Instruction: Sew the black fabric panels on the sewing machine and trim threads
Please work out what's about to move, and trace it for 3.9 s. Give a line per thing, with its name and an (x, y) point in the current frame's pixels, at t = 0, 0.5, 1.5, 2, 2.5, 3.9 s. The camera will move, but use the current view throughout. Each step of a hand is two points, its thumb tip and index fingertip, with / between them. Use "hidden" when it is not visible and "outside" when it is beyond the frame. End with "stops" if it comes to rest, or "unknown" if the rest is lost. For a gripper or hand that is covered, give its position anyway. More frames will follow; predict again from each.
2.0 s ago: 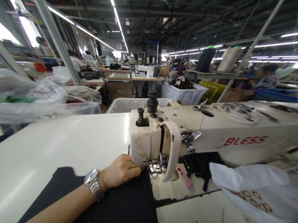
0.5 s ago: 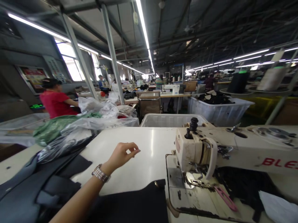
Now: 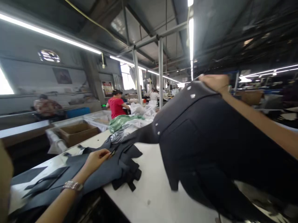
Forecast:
black fabric panel: (88, 175) (78, 176) (168, 202) (184, 210) (183, 208) (174, 207)
left hand: (111, 154)/(109, 156) (102, 178)/(104, 174) outside outside outside outside

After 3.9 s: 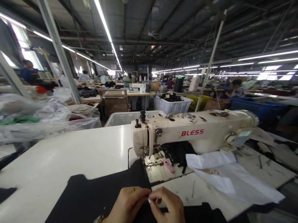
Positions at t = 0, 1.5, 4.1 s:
left hand: (148, 198)/(153, 195) (140, 182)/(143, 183) (137, 182)/(132, 182)
right hand: (152, 199)/(149, 202) (143, 178)/(143, 176) unknown

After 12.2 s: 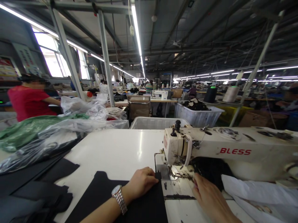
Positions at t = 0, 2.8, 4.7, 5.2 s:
black fabric panel: (122, 207) (135, 126) hidden hidden
black fabric panel: (30, 203) outside (115, 215) (125, 219)
pink thread snips: (195, 181) hidden (203, 185) (203, 185)
left hand: (156, 181)/(159, 183) outside unknown
right hand: (196, 183)/(192, 181) (126, 104)/(129, 96) outside/(145, 199) outside/(155, 206)

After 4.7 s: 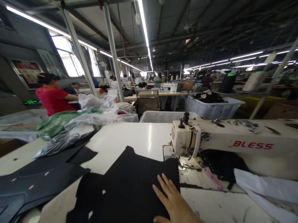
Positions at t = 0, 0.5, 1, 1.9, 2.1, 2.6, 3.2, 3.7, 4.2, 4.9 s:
black fabric panel: (128, 193) (139, 199) (144, 188) (148, 177) stops
short black strap: hidden hidden hidden (203, 193) (207, 198) (207, 196) (205, 195) (204, 186) (197, 181) (197, 180)
small metal ring: hidden hidden hidden hidden hidden hidden hidden (218, 189) (199, 180) (198, 179)
right hand: (154, 218)/(154, 184) outside/(162, 190) outside/(165, 196) (210, 195)/(207, 198) (244, 195)/(235, 194) (293, 208)/(287, 207) (296, 209)/(292, 209) (222, 187)/(225, 188) (199, 177)/(197, 178) (198, 178)/(196, 178)

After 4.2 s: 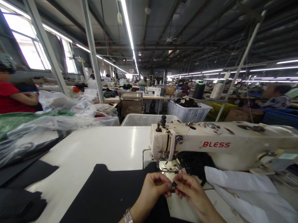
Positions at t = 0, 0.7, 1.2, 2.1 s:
left hand: (174, 184)/(171, 185) (173, 186)/(170, 183) (174, 190)/(169, 188) (172, 184)/(166, 181)

